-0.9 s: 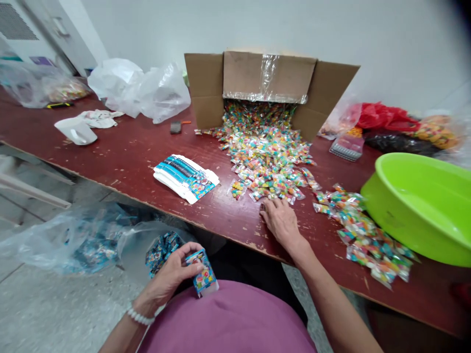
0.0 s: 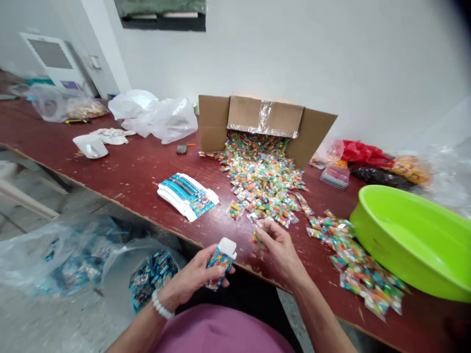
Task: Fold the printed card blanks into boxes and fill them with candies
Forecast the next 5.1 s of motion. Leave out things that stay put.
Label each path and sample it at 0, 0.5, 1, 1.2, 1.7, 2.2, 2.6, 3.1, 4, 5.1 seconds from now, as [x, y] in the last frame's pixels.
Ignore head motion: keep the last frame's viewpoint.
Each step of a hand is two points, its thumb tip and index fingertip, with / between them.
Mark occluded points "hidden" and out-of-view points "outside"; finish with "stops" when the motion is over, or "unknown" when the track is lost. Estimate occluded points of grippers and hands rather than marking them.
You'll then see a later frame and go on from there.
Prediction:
blue printed candy box: [220, 264] [229, 269] [229, 272] [230, 273] [224, 273] [221, 278] [217, 279] hidden hidden hidden
blue printed candy box: hidden hidden hidden hidden hidden hidden hidden [195, 199] [209, 213] [220, 264]
clear packet of colorful candy: [257, 233] [237, 249] [241, 251] [240, 252] hidden hidden hidden hidden hidden hidden
left hand: [230, 268]/[233, 254] [238, 277]/[244, 253] [236, 278]/[243, 254] [237, 279]/[243, 255] [232, 252]/[238, 253] [222, 243]/[240, 251] [226, 249]/[238, 253] [155, 251]/[154, 241] [207, 218]/[202, 221] [240, 270]/[236, 271]
right hand: [256, 229]/[255, 227] [242, 244]/[242, 246] [247, 243]/[245, 243] [248, 245]/[244, 246] [234, 256]/[231, 246] [228, 260]/[229, 263] [227, 263]/[224, 269] [228, 271]/[227, 260] [234, 250]/[237, 238] [221, 254]/[217, 252]

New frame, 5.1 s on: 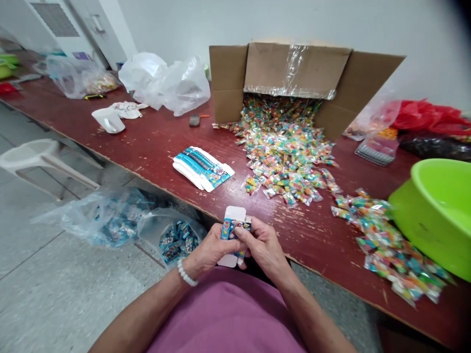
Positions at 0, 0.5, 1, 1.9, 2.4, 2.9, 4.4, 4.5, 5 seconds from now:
blue printed candy box: [233, 236] [236, 234] [235, 246] [233, 244] [218, 254] [201, 242] [224, 244] stops
clear packet of colorful candy: [251, 184] [251, 184] [251, 184] [251, 184] [250, 185] [229, 215] hidden hidden hidden
left hand: [254, 244]/[250, 244] [242, 235]/[229, 208] [241, 234]/[236, 214] [234, 220]/[243, 218] [220, 242]/[221, 241] [209, 245]/[212, 237] [231, 225]/[233, 222] [227, 219]/[234, 221] [222, 214]/[243, 221]
right hand: [235, 227]/[230, 224] [244, 220]/[250, 207] [242, 224]/[242, 220] [241, 227]/[238, 234] [250, 188]/[251, 186] [233, 216]/[230, 214] [230, 229]/[229, 222] [230, 224]/[229, 223] [229, 225]/[227, 229]

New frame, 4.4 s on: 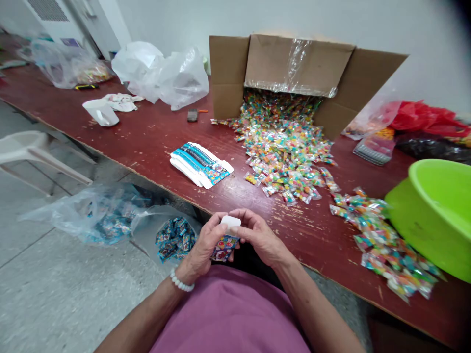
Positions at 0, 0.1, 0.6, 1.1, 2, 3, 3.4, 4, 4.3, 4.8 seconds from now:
blue printed candy box: [224, 243] [225, 243] [224, 244] [203, 239] hidden hidden hidden hidden hidden hidden
blue printed candy box: hidden hidden hidden [209, 167] [221, 177] [227, 230] [226, 239] [230, 243] [230, 227] [233, 228]
left hand: [231, 223]/[233, 220] [227, 217]/[234, 219] [222, 212]/[242, 219] [204, 223]/[212, 215] [216, 184]/[209, 184] [245, 249]/[246, 242] [241, 252]/[236, 261] [242, 270]/[241, 257] [247, 236]/[240, 237] [237, 226]/[238, 220]
right hand: [231, 228]/[229, 220] [230, 223]/[229, 222] [229, 224]/[226, 227] [223, 238]/[219, 229] [238, 213]/[241, 204] [232, 224]/[243, 199] [235, 235]/[232, 230] [236, 245]/[239, 252] [236, 222]/[235, 213] [240, 215]/[242, 223]

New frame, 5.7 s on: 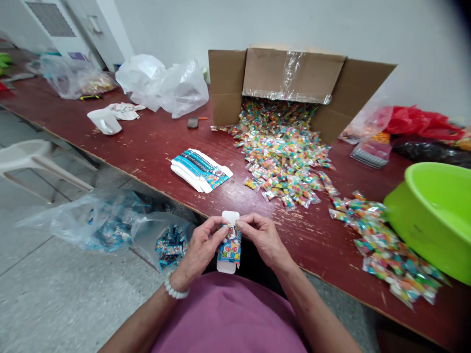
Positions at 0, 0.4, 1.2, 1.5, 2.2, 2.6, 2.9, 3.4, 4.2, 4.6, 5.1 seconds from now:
blue printed candy box: [230, 245] [229, 246] [225, 244] [226, 245] [197, 245] [215, 238] [220, 235] [223, 242] [222, 244] [221, 245] hidden
clear packet of colorful candy: [251, 184] [251, 184] [251, 184] [251, 184] [236, 208] [223, 232] [225, 227] hidden hidden hidden hidden
left hand: [230, 229]/[232, 226] [231, 227]/[229, 219] [229, 221]/[236, 215] [234, 235]/[237, 231] [203, 252]/[205, 245] [222, 248]/[224, 235] [230, 243]/[228, 230] [225, 222]/[232, 228] [219, 213]/[236, 214] [220, 215]/[237, 219] [180, 227]/[183, 222]
right hand: [237, 224]/[238, 227] [240, 224]/[239, 226] [234, 230]/[233, 236] [244, 197]/[240, 200] [236, 211]/[233, 208] [227, 235]/[218, 232] [230, 219]/[233, 209] [233, 226]/[229, 219] [223, 227]/[225, 228] [224, 228]/[226, 234] [225, 231]/[222, 219]

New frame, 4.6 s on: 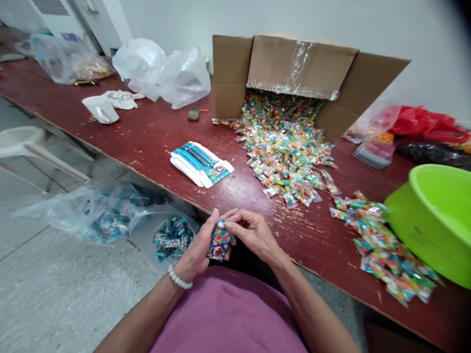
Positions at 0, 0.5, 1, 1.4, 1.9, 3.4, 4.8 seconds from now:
blue printed candy box: hidden [210, 167] [213, 170] [218, 172] [227, 209] [231, 233] [236, 238]
left hand: [221, 211]/[237, 215] [179, 222]/[181, 216] [210, 184]/[204, 171] [207, 183]/[200, 170] [222, 191]/[242, 209] [244, 246]/[244, 245] [252, 248]/[242, 249]
right hand: [225, 224]/[227, 230] [225, 226]/[223, 214] [217, 174]/[229, 169] [233, 167]/[236, 169] [241, 184]/[242, 184] [239, 211]/[234, 203] [238, 232]/[239, 216]

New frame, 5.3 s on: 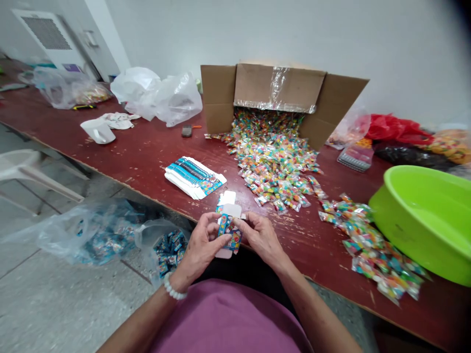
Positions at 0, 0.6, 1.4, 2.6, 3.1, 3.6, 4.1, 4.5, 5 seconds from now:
blue printed candy box: [228, 231] [227, 248] [222, 248] [217, 250] [221, 243] [235, 243] [233, 240] [229, 242] [226, 250]
clear packet of colorful candy: hidden hidden hidden hidden [262, 198] [248, 217] [237, 228] hidden hidden
left hand: [235, 235]/[225, 217] [229, 232]/[227, 229] [222, 221]/[236, 240] [220, 242]/[218, 223] [220, 253]/[217, 240] [242, 254]/[243, 237] [240, 252]/[245, 227] [231, 223]/[241, 230] [227, 220]/[240, 234]
right hand: [234, 221]/[234, 225] [233, 224]/[237, 227] [229, 228]/[229, 228] [261, 205]/[257, 201] [268, 196]/[264, 197] [252, 209]/[253, 210] [244, 225]/[240, 225] [242, 227]/[242, 218] [235, 237]/[230, 238]

